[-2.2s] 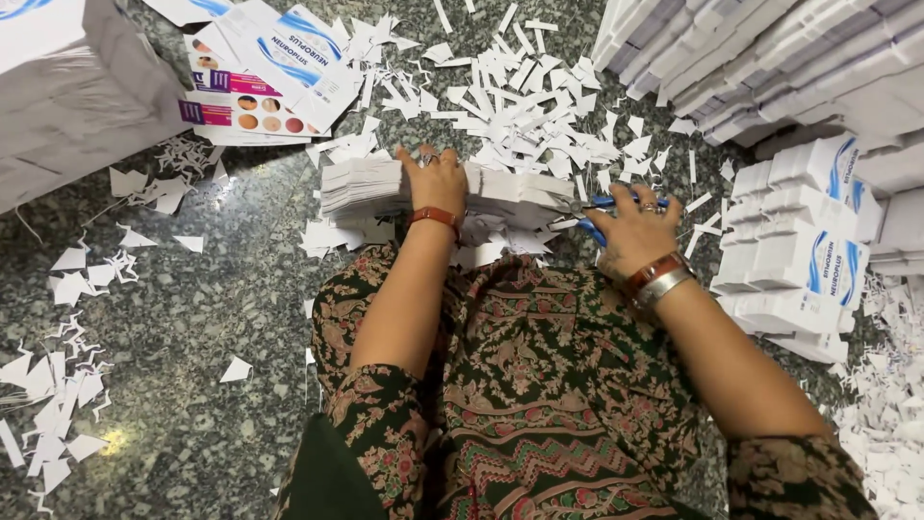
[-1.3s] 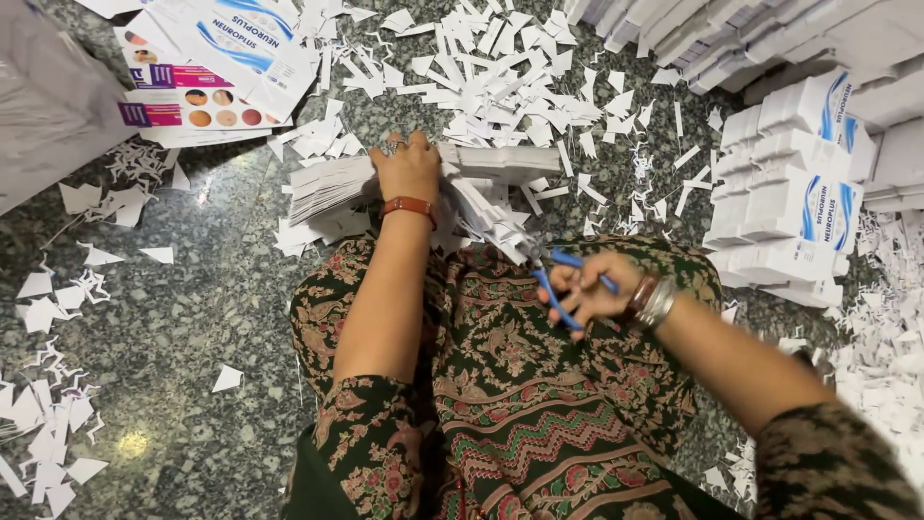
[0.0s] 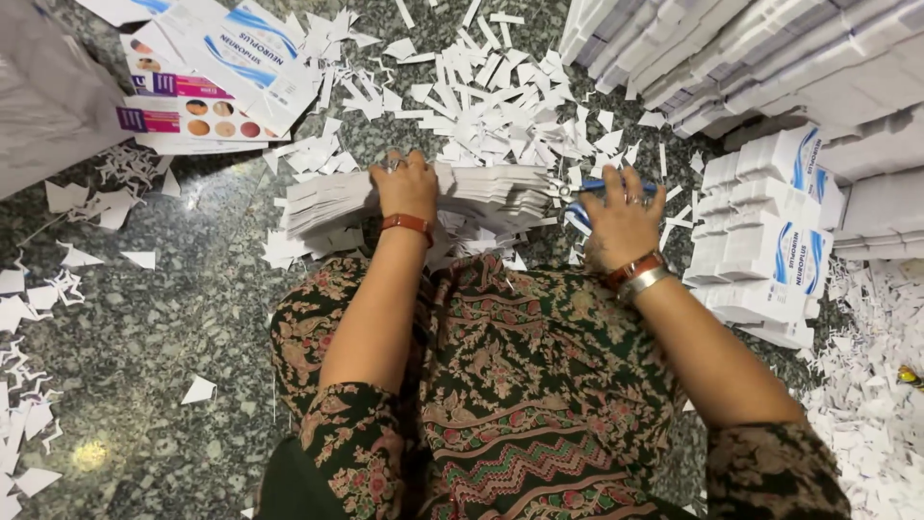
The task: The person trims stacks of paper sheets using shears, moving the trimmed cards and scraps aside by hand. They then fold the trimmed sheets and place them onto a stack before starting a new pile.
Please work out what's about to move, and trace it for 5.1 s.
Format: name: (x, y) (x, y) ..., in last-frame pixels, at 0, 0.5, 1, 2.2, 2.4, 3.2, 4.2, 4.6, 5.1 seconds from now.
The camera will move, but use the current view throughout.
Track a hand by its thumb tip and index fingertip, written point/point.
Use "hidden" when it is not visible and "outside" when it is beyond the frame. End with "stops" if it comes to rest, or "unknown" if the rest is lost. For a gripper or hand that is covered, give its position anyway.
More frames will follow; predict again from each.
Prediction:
stack of die-cut white and blue carton sheets: (422, 195) (420, 198) (413, 192) (402, 199) (404, 189) (397, 188) (547, 321) (709, 303) outside
blue-handled shears: (589, 196) (558, 258) (578, 201) (519, 348) (509, 345) (509, 345) (509, 345) (509, 345) hidden
left hand: (423, 182)/(422, 178) (428, 183)/(428, 179) (416, 186)/(416, 176) (407, 183)/(407, 178) (416, 171)/(413, 175) (330, 229)/(305, 169) (448, 283)/(469, 220) (680, 258)/(668, 211) (827, 356)/(851, 294)
right hand: (597, 237)/(584, 200) (557, 263)/(545, 267) (597, 245)/(584, 207) (545, 376)/(524, 345) (505, 246)/(522, 184) (435, 222)/(453, 171) (574, 332)/(561, 315) (705, 338)/(672, 314) outside

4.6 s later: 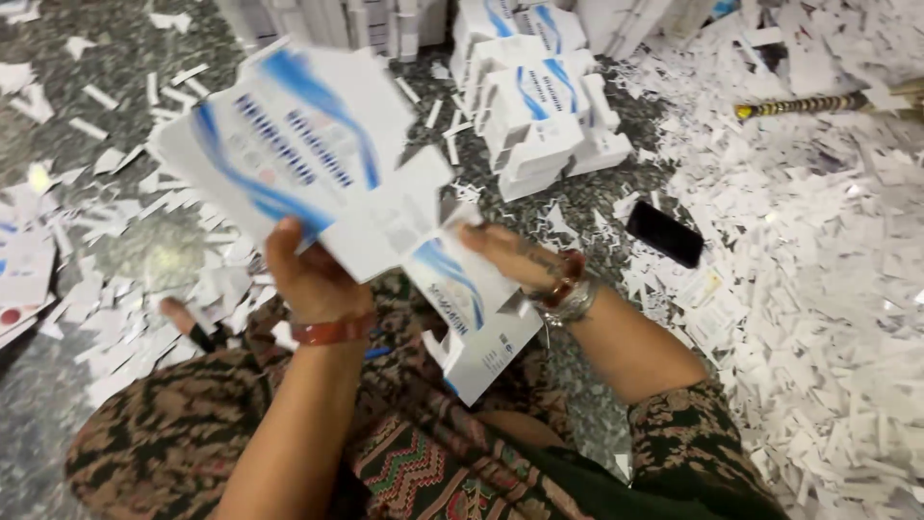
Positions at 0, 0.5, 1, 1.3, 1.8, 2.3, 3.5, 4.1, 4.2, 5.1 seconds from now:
stack of die-cut white and blue carton sheets: (383, 224) (722, 34) (607, 69) (599, 71) (591, 72) (577, 71) (570, 84) stops
bunch of white paper scraps: (180, 246) (180, 246) (180, 246) (180, 246) (180, 246) (180, 246) (180, 246) (180, 246) (180, 246) (218, 333)
left hand: (288, 224)/(298, 185) (604, 156)/(589, 91) (558, 172)/(570, 147) (550, 173)/(568, 151) (558, 163)/(572, 121) (544, 130)/(506, 90) (475, 186)/(452, 183) (262, 331)/(232, 298) (254, 382)/(224, 352) (336, 349)/(287, 283)
right hand: (461, 234)/(453, 227) (748, 64)/(705, 47) (627, 74)/(635, 98) (616, 69)/(626, 100) (601, 73)/(619, 73) (585, 76)/(603, 76) (480, 85)/(483, 41) (389, 180)/(383, 131) (371, 185)/(366, 133) (371, 335)/(335, 269)

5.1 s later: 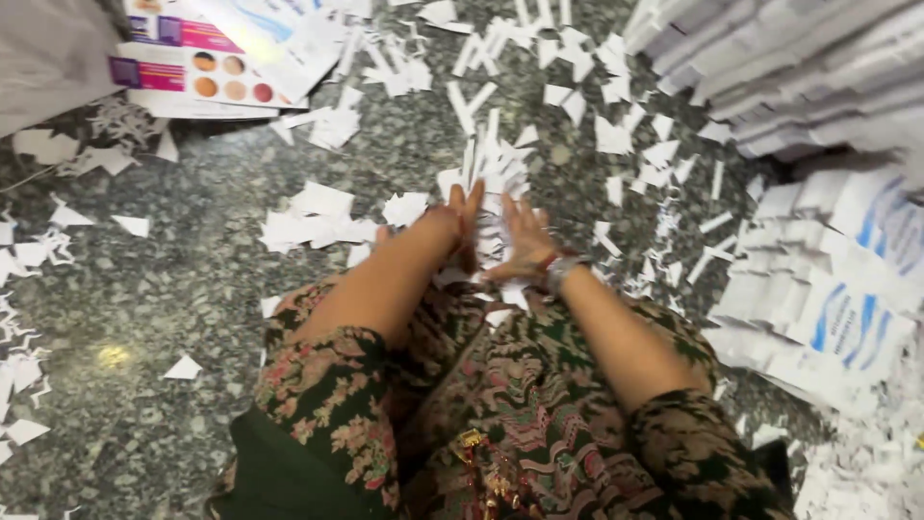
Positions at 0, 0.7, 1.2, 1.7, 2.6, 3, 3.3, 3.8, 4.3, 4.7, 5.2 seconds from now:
stack of untrimmed white and blue carton sheets: hidden hidden hidden hidden hidden hidden (34, 83) (23, 104) outside (146, 314) (182, 293)
bunch of white paper scraps: (492, 224) (500, 204) hidden hidden hidden hidden hidden hidden hidden hidden hidden
left hand: (468, 275)/(478, 177) (474, 232)/(472, 184) (801, 309)/(826, 217) (524, 123)/(507, 37) unknown
right hand: (486, 282)/(508, 198) (486, 242)/(492, 212) (751, 261)/(724, 229) (783, 175)/(742, 179) (374, 220)/(339, 171) (376, 224)/(335, 172) (374, 223)/(335, 171) (374, 215)/(331, 173) (378, 213)/(350, 171) (393, 184)/(380, 139) (272, 225)/(182, 153)

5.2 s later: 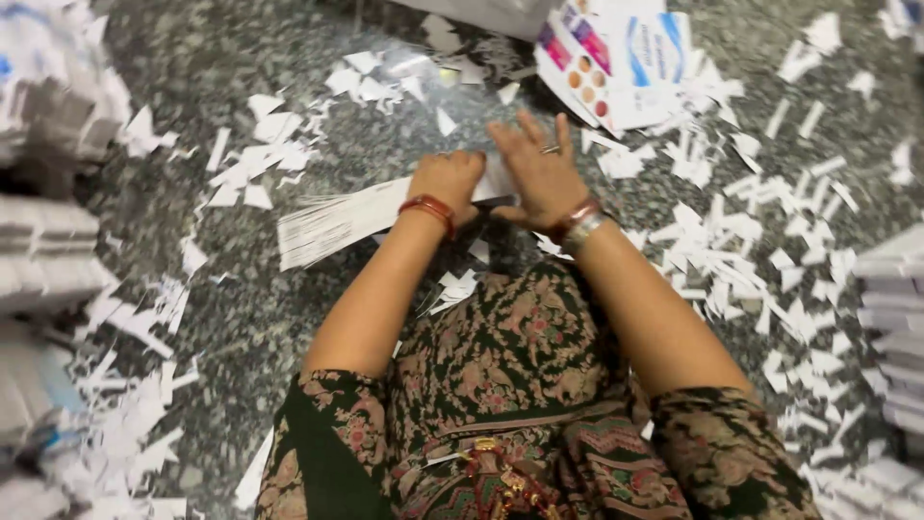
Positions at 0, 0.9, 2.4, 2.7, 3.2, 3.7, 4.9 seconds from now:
stack of untrimmed white and blue carton sheets: (397, 207) (620, 200) (705, 314) (715, 309) (721, 302) (717, 308) (711, 318)
left hand: (471, 208)/(472, 169) (546, 179)/(561, 137) (621, 267)/(642, 231) (622, 248)/(640, 225) (623, 261)/(642, 223) (617, 252)/(639, 226) (619, 270)/(644, 235)
right hand: (499, 212)/(504, 128) (657, 253)/(692, 215) (673, 274)/(671, 273) (637, 257)/(665, 236) (617, 267)/(680, 244) (619, 266)/(685, 246) (694, 244)/(685, 258)

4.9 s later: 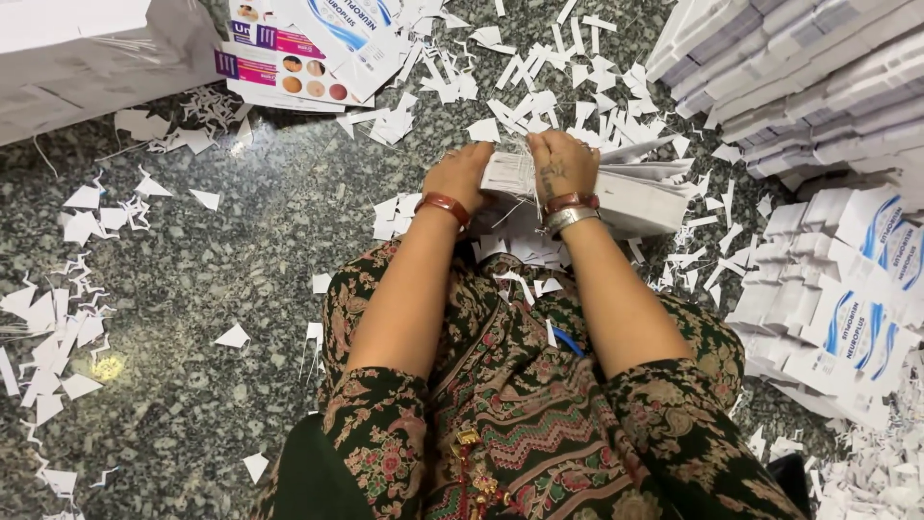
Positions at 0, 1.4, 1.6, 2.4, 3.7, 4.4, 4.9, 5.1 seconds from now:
blue-handled shears: (566, 341) hidden (540, 306) (896, 309) (568, 210) (554, 262) (569, 182) (552, 191)
stack of untrimmed white and blue carton sheets: (585, 188) (553, 188) (554, 190) (560, 191) (558, 170) stops
left hand: (489, 200)/(486, 156) (465, 187)/(456, 133) (466, 189)/(454, 136) (477, 191)/(463, 134) (472, 181)/(460, 128) (469, 186)/(458, 131) (472, 190)/(460, 140) (471, 187)/(463, 139)
right hand: (529, 136)/(534, 151) (540, 349)/(542, 314) (558, 314)/(561, 304) (905, 348)/outside (587, 248)/(574, 244) (574, 299)/(555, 272) (580, 211)/(574, 186) (586, 224)/(581, 205)

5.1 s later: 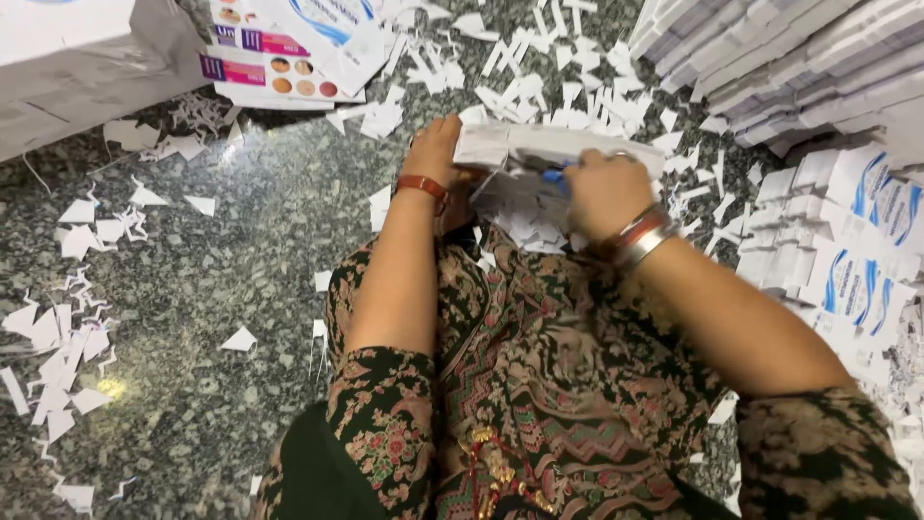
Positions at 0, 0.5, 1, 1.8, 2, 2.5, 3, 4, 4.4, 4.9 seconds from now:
blue-handled shears: (549, 172) (514, 349) (495, 294) (495, 294) (495, 294) (495, 294) (495, 294) (495, 294) (495, 294) (485, 299)
stack of untrimmed white and blue carton sheets: (556, 156) (561, 170) (561, 157) (558, 157) (551, 145) (548, 155) (559, 158) (548, 175) (546, 175) (532, 166)
left hand: (468, 176)/(456, 129) (471, 177)/(461, 131) (465, 166)/(455, 119) (468, 165)/(447, 116) (459, 162)/(440, 106) (462, 168)/(445, 111) (461, 173)/(449, 120) (453, 169)/(445, 117) (458, 170)/(450, 124) (448, 167)/(433, 112)
right hand: (585, 201)/(579, 183) (542, 355)/(529, 357) (497, 168)/(508, 152) (477, 201)/(484, 189) (501, 172)/(523, 120) (522, 182)/(546, 123) (475, 102)/(477, 116) (482, 110)/(493, 123) (532, 96)/(528, 107) (494, 292)/(496, 268)

